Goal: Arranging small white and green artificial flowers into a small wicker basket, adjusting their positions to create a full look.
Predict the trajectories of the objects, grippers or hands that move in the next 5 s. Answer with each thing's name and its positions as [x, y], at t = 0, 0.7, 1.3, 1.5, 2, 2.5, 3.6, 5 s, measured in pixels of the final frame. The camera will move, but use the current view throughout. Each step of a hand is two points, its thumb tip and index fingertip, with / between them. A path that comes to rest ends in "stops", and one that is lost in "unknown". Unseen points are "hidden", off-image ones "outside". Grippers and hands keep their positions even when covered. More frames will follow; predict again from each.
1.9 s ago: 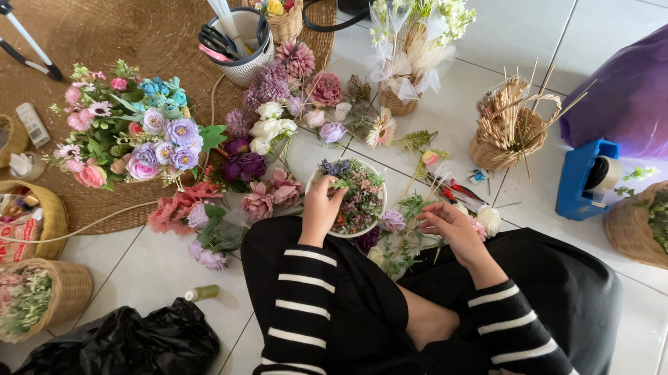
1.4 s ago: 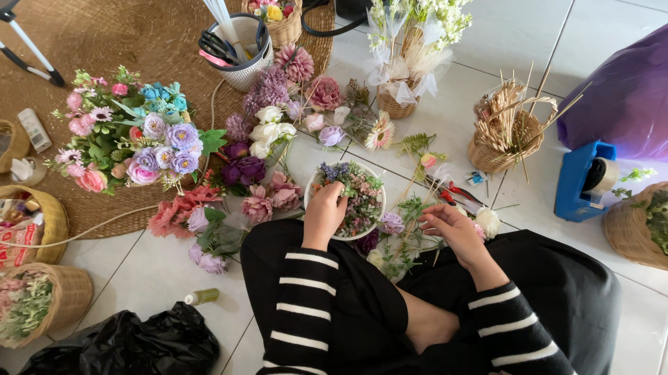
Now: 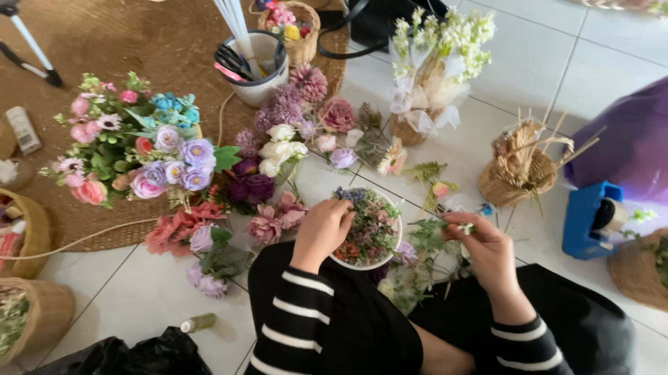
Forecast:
green sprig with small white flowers: [443, 228] [416, 212] [408, 205] [408, 201] [374, 196] [382, 192] [369, 195] [351, 200]
right hand: [450, 226]/[447, 217] [420, 217]/[422, 207] [406, 213]/[410, 200] [398, 208]/[402, 197] [370, 202]/[379, 202] [377, 199]/[386, 201] [366, 204]/[370, 201] [350, 207]/[350, 200]

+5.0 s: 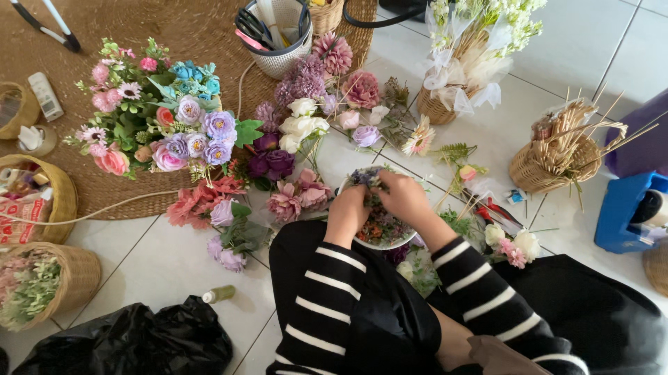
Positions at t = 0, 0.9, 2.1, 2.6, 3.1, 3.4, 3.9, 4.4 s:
green sprig with small white flowers: [377, 183] [412, 179] [412, 186] [412, 186] [417, 185] [416, 185] hidden hidden
left hand: [367, 206]/[365, 201] [357, 204]/[355, 203] [365, 225]/[372, 221] [364, 228]/[374, 221] [354, 207]/[358, 202] [358, 202]/[365, 200] [353, 199]/[358, 210] [292, 217]/[256, 211]
right hand: [376, 191]/[376, 184] [398, 186]/[405, 172] [374, 197]/[371, 194] [370, 203]/[362, 198] [375, 196]/[366, 188] [372, 198]/[365, 184] [367, 196]/[367, 202] [368, 216]/[363, 182]

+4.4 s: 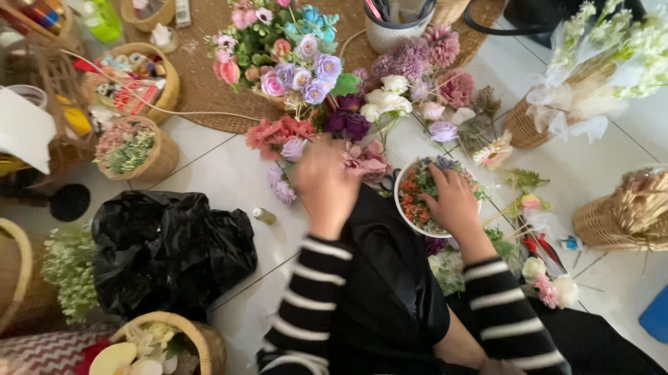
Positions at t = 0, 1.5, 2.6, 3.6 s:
black plastic bag: [170, 253] [175, 209] [169, 234] [193, 238]
left hand: [372, 161]/[341, 147] [46, 161]/[55, 168] [23, 198]/[53, 183] [181, 259]/[169, 210]
right hand: [424, 198]/[433, 166] [582, 257]/[583, 246] [240, 223]/[225, 217] [285, 270]/[260, 242]

